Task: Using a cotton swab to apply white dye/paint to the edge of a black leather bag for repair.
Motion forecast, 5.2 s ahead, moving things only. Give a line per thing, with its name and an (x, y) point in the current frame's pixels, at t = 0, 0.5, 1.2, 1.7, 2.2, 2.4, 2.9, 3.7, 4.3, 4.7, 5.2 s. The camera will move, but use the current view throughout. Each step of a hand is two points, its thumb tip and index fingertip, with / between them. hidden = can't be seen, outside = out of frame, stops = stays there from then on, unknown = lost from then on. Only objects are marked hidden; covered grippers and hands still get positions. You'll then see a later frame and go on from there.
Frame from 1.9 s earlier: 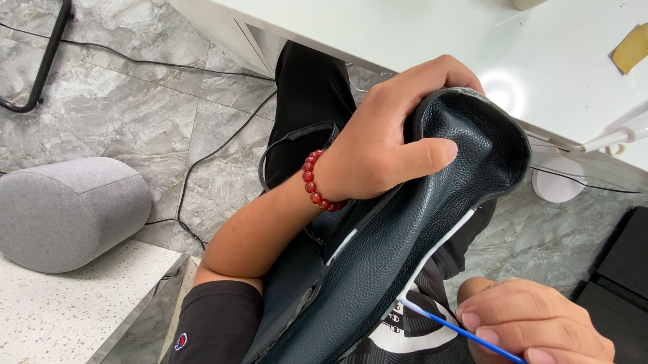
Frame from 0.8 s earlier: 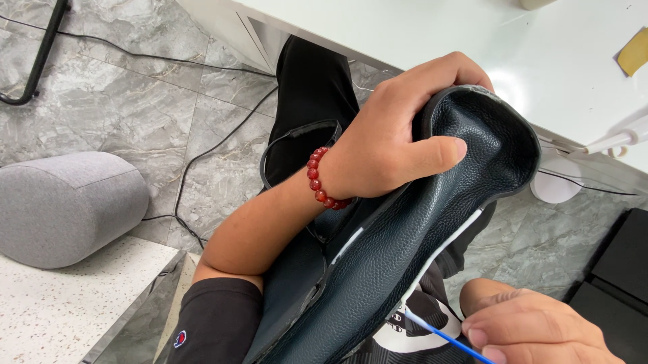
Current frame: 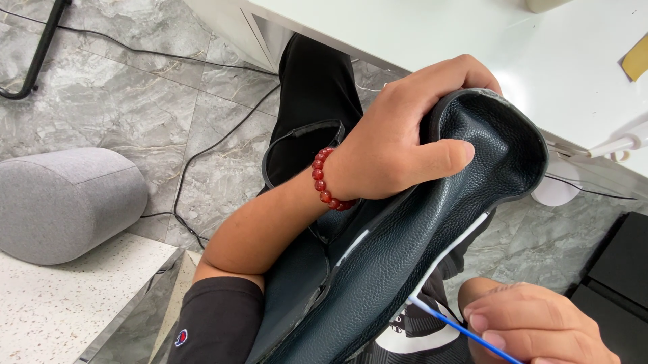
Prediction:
blue cotton swab: (466, 332) (444, 341) (461, 338) (444, 341) (463, 334) (458, 335) (441, 342) (435, 343) (458, 335) (444, 339) (458, 333)
right hand: (486, 335)/(503, 332) (483, 355)/(490, 344) (497, 351)/(508, 348) (475, 351)/(486, 340) (502, 353)/(510, 347) (489, 344)/(496, 335) (492, 354)/(494, 350) (484, 356)/(484, 350) (488, 345)/(499, 340) (477, 347)/(489, 343) (493, 344)/(499, 336)

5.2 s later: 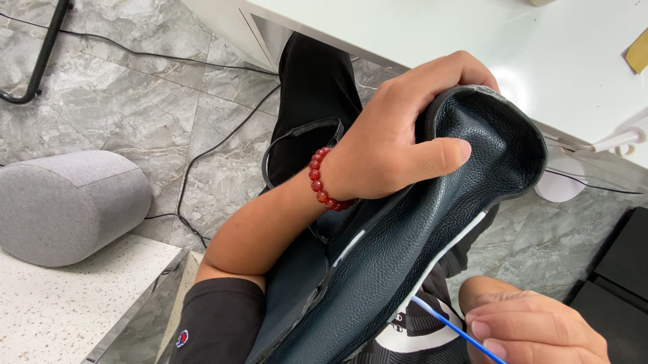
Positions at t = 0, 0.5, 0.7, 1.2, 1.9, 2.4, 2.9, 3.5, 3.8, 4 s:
blue cotton swab: (459, 332) (440, 340) (440, 340) (436, 342) (432, 343) (449, 340) (449, 339) (449, 336) (446, 338) (443, 340)
right hand: (494, 343)/(500, 335) (479, 345)/(491, 345) (483, 348)/(490, 345) (482, 350)/(487, 351) (477, 343)/(485, 346) (493, 336)/(508, 350) (472, 326)/(501, 341) (472, 337)/(492, 341) (472, 332)/(492, 338) (479, 350)/(492, 353)

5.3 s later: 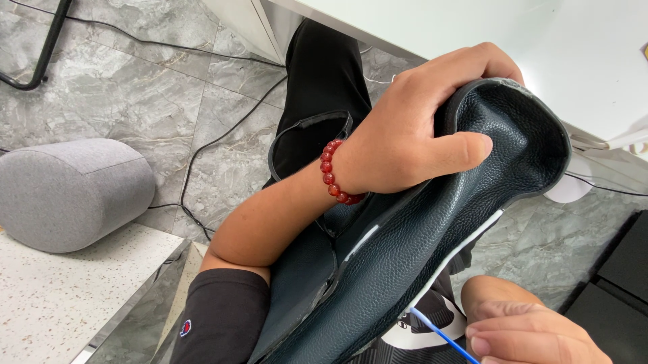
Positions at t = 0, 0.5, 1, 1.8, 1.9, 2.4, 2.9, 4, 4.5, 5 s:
right hand: (490, 340)/(502, 347) (506, 328)/(504, 332) (490, 316)/(494, 322) (500, 322)/(501, 328) (503, 320)/(499, 324) (499, 318)/(499, 321) (501, 317)/(497, 319) (508, 336)/(508, 332) (494, 342)/(502, 340) (493, 351)/(505, 353)

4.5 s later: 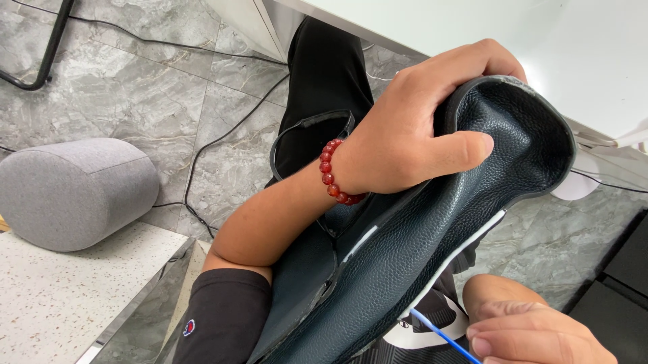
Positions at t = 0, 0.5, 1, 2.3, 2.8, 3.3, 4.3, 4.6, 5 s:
blue cotton swab: (447, 338) (450, 336) (457, 332) (465, 329) (470, 328) (482, 326) (487, 324) (487, 326) (492, 322)
right hand: (496, 341)/(504, 340) (495, 351)/(507, 353) (494, 334)/(507, 344) (504, 339)/(509, 337) (508, 346)/(515, 338) (507, 333)/(521, 330) (533, 345)/(517, 328) (530, 348)/(523, 330) (565, 354)/(528, 328)

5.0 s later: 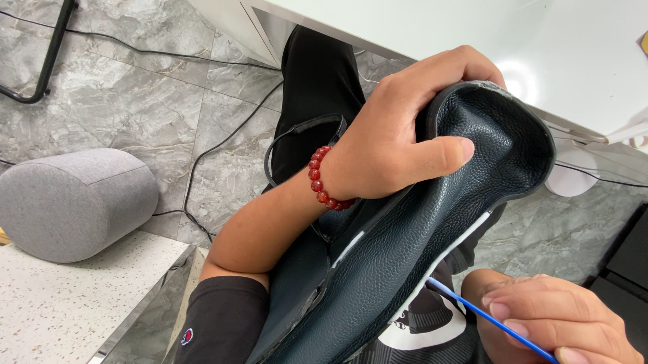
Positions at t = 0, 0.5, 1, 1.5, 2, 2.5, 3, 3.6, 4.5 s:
blue cotton swab: (493, 321) (497, 319) (505, 311) (501, 310) (455, 333) (434, 337) stops
left hand: (470, 152)/(483, 103) (470, 149)/(483, 104) (470, 152)/(483, 103) (466, 152)/(482, 105) (470, 146)/(483, 97) (468, 144)/(485, 95) (458, 144)/(481, 96) stops
right hand: (567, 351)/(530, 325) (570, 337)/(537, 323) (532, 305)/(542, 310) (535, 332)/(534, 312) (485, 330)/(500, 337) (471, 307)/(490, 332) (484, 318)/(491, 330) (477, 329)/(485, 340) (485, 325)/(493, 334)

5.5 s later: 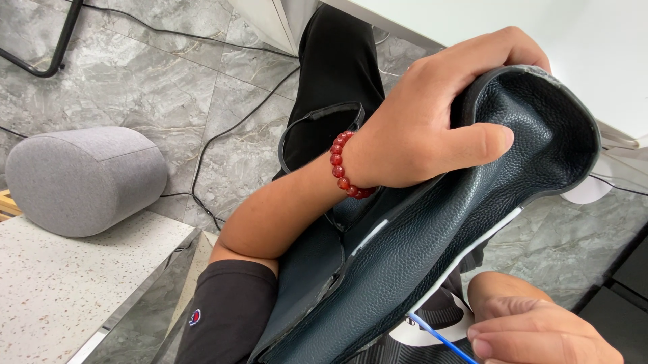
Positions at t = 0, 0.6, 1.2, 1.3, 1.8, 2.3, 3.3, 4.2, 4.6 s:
blue cotton swab: (443, 340) (452, 339) (447, 340) (448, 340) (451, 340) (452, 342) (453, 342) (444, 343) (461, 345)
right hand: (495, 331)/(502, 343) (506, 338)/(514, 344) (502, 345)/(506, 347) (500, 344)/(504, 345) (508, 341)/(515, 350) (514, 345)/(519, 348) (510, 355)/(515, 354) (510, 352)/(510, 349) (565, 350)/(554, 352)

